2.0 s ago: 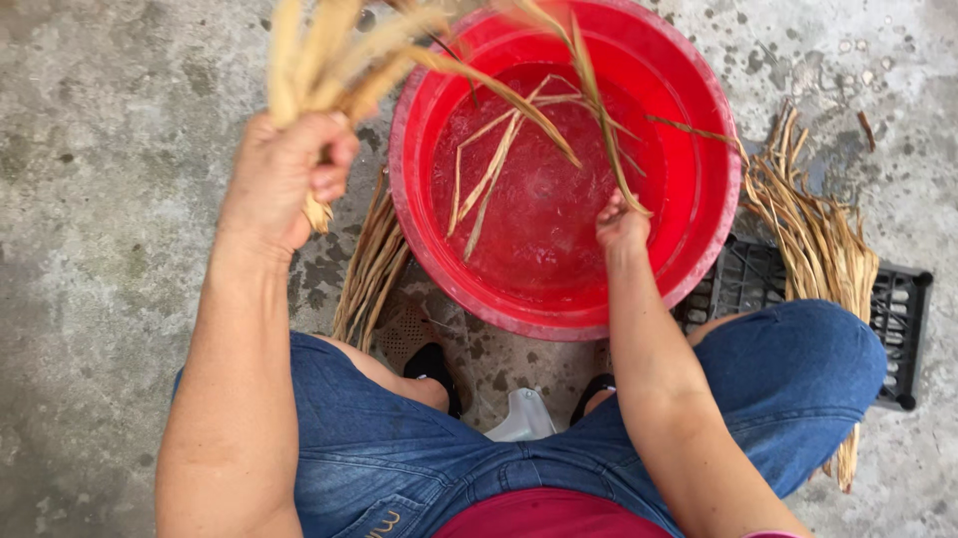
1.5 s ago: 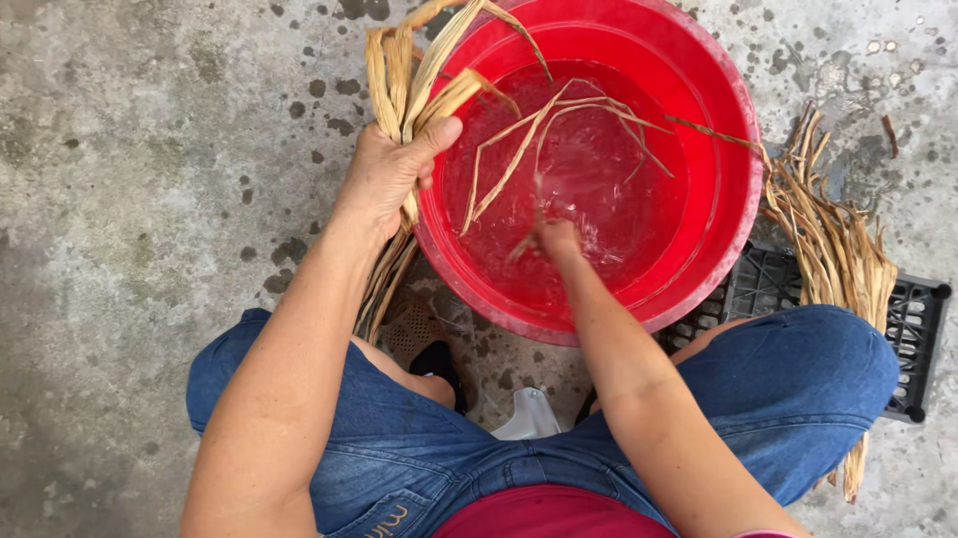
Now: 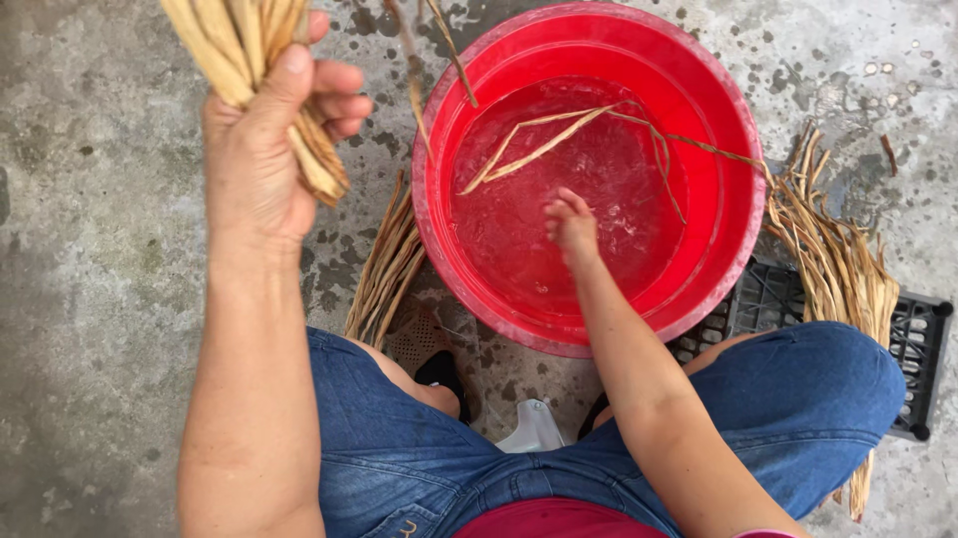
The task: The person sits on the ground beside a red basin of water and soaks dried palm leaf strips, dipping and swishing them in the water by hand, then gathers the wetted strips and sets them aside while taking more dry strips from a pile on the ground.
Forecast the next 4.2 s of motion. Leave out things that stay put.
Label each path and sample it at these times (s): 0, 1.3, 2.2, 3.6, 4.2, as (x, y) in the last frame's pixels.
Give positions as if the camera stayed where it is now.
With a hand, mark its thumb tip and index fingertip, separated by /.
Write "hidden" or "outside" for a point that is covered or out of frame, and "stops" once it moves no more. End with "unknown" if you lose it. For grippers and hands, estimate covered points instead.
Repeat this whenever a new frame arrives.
thick bundle of tan palm leaf strips: (254, 52) (531, 141) (445, 132) (551, 124) (486, 149)
left hand: (302, 54)/(316, 33) (532, 203)/(519, 186) (456, 189)/(444, 206) (548, 171)/(534, 159) (480, 218)/(487, 206)
right hand: (549, 190)/(555, 174) (538, 188)/(537, 194) (661, 187)/(650, 187) (554, 173)/(546, 158) (675, 182)/(660, 186)

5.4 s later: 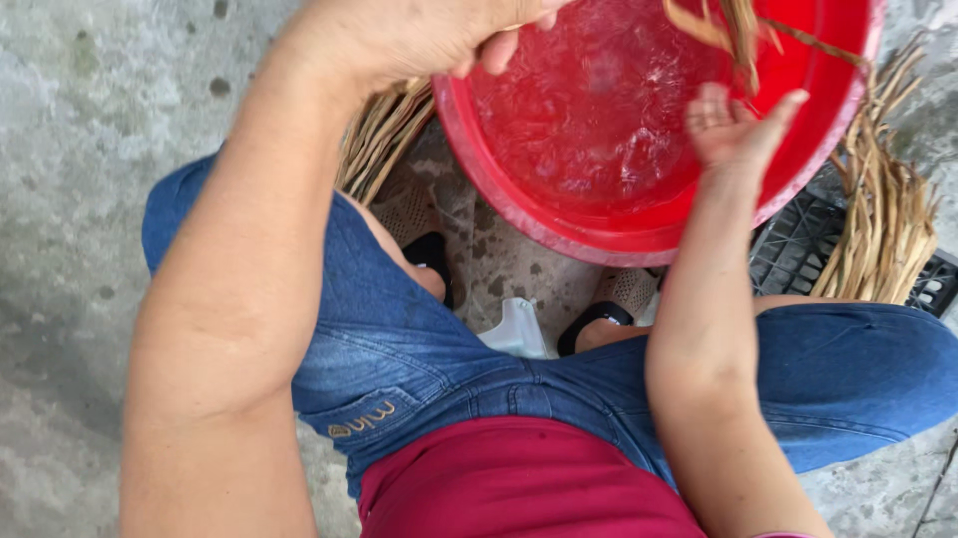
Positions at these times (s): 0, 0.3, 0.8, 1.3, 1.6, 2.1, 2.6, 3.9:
thick bundle of tan palm leaf strips: (726, 22) (597, 28) (592, 23) (621, 8) (578, 43) (729, 116) outside hidden
left hand: (559, 1)/(547, 38) (582, 101)/(576, 105) (610, 127)/(601, 135) (608, 100)/(578, 111) (596, 96)/(595, 102) outside outside (317, 86)/(300, 63)
right hand: (821, 73)/(738, 91) (602, 82)/(595, 76) (557, 93)/(546, 92) (600, 119)/(591, 120) (545, 181)/(549, 168) (846, 203)/(839, 191) outside (809, 170)/(819, 130)

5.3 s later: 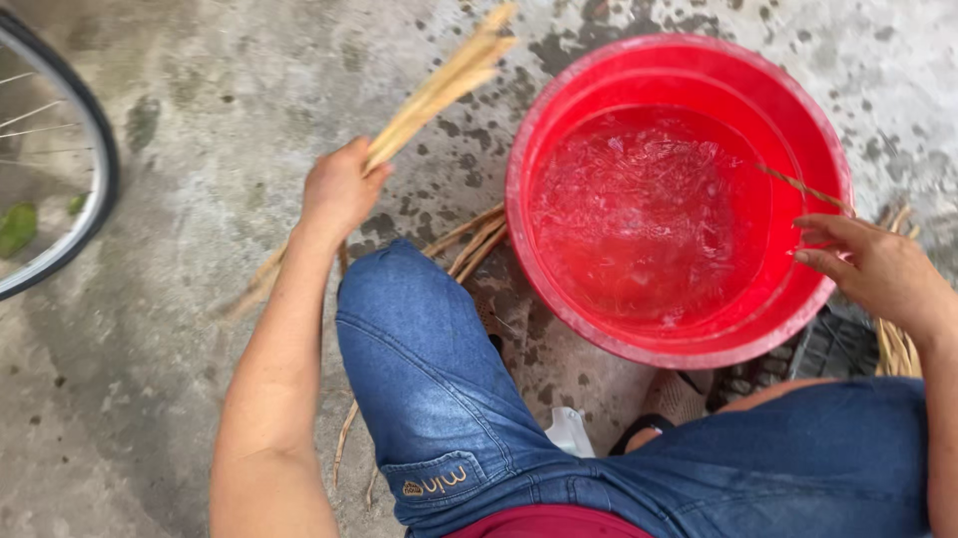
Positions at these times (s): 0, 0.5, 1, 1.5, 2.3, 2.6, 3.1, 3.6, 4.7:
small bunch of tan palm leaf strips: (397, 131) (597, 67) (662, 182) (633, 145) (665, 184) (702, 163) (702, 184) (713, 248) (660, 167)
left hand: (389, 168)/(373, 160) (647, 152)/(691, 126) (562, 214)/(568, 182) (567, 236)/(570, 215) (646, 224)/(617, 229) (685, 190)/(697, 184) (663, 249)/(645, 267) (636, 278)/(615, 281) (591, 275)/(585, 265)
right hand: (800, 252)/(802, 218) (656, 206)/(673, 171) (722, 223)/(753, 234) (606, 253)/(612, 244) (638, 195)/(627, 196) (694, 160)/(667, 159) (683, 175)/(666, 174) (853, 188)/(822, 170) (639, 258)/(631, 259)

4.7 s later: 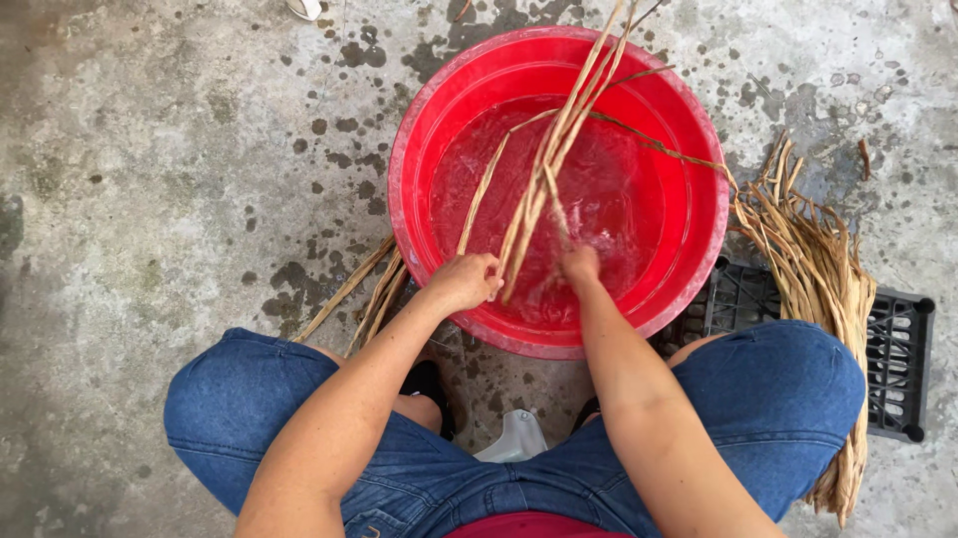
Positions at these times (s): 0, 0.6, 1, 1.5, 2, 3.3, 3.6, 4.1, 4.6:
small bunch of tan palm leaf strips: (551, 157) (548, 150) (576, 215) (536, 226) (560, 201) (553, 239) (476, 163) (561, 221) (423, 66)
left hand: (501, 282)/(496, 272) (517, 238)/(514, 221) (522, 271)/(519, 288) (473, 288)/(484, 276) (513, 236)/(508, 264) (493, 274)/(495, 295) (347, 185)/(370, 200) (501, 272)/(505, 294) (266, 152)/(300, 163)
right hand: (554, 248)/(547, 252) (516, 204)/(516, 212) (591, 185)/(578, 198) (604, 179)/(564, 188) (648, 158)/(628, 180) (589, 189)/(571, 186) (686, 205)/(659, 196) (553, 195)/(532, 191) (677, 224)/(638, 209)

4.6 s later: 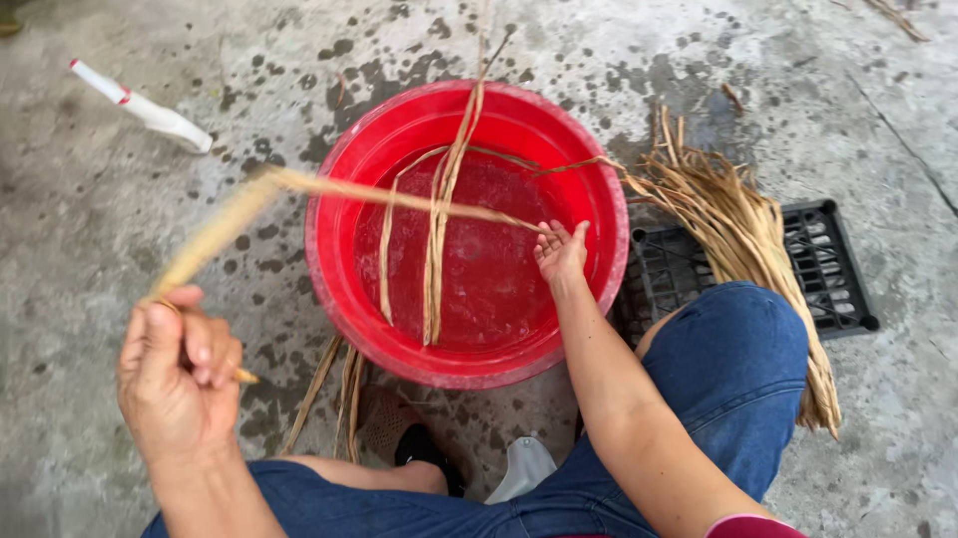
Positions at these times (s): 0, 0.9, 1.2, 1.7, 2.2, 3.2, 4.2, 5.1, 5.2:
small bunch of tan palm leaf strips: (277, 182) (383, 229) (393, 220) (413, 224) (429, 265) (273, 241) (372, 252) (396, 228) (404, 226)
left hand: (151, 313)/(190, 308) (410, 286)/(417, 276) (413, 283)/(424, 280) (418, 277)/(415, 292) (412, 317)/(421, 333) (307, 303)/(331, 302) (407, 291)/(416, 281) (414, 279)/(406, 274) (414, 274)/(406, 263)
right hand: (589, 217)/(551, 216) (474, 301)/(478, 304) (492, 279)/(500, 283) (420, 263)/(421, 268) (497, 226)/(489, 232) (505, 235)/(502, 239) (438, 278)/(441, 275) (428, 258)/(423, 264) (420, 259)/(415, 263)

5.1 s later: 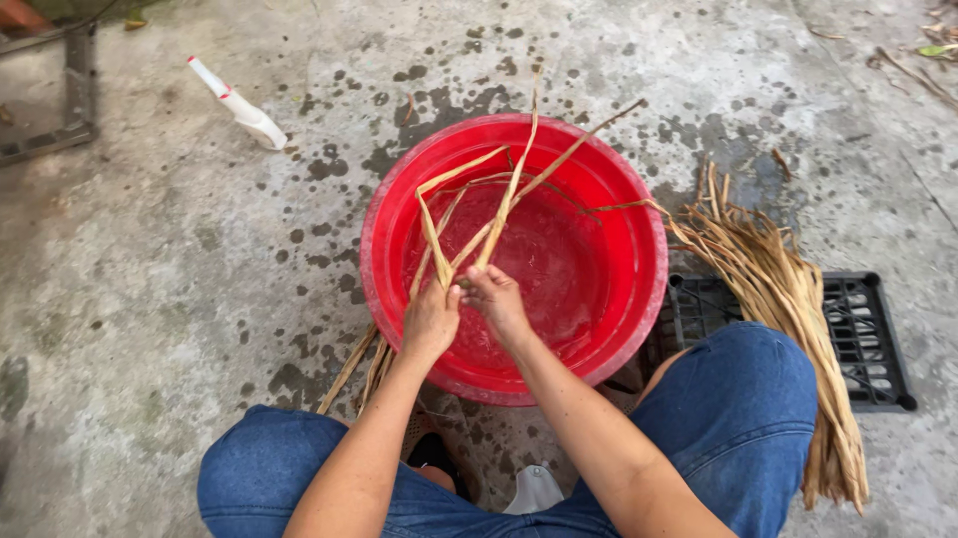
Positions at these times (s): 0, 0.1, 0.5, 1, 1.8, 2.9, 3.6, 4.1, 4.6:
small bunch of tan palm leaf strips: (446, 239) (455, 238) (484, 254) (439, 273) (312, 248) (431, 240) (437, 273) (461, 286) (415, 262)
left hand: (456, 288)/(448, 283) (457, 283)/(450, 273) (484, 306)/(479, 304) (422, 331)/(433, 318) (322, 291)/(346, 284) (446, 288)/(451, 272) (441, 318)/(445, 330) (465, 331)/(464, 349) (403, 308)/(415, 311)
right hand: (471, 271)/(465, 275) (465, 270)/(459, 274) (488, 264)/(481, 276) (614, 239)/(589, 241) (594, 263)/(566, 266) (483, 259)/(476, 263) (609, 246)/(587, 258) (533, 252)/(512, 252) (554, 243)/(514, 248)

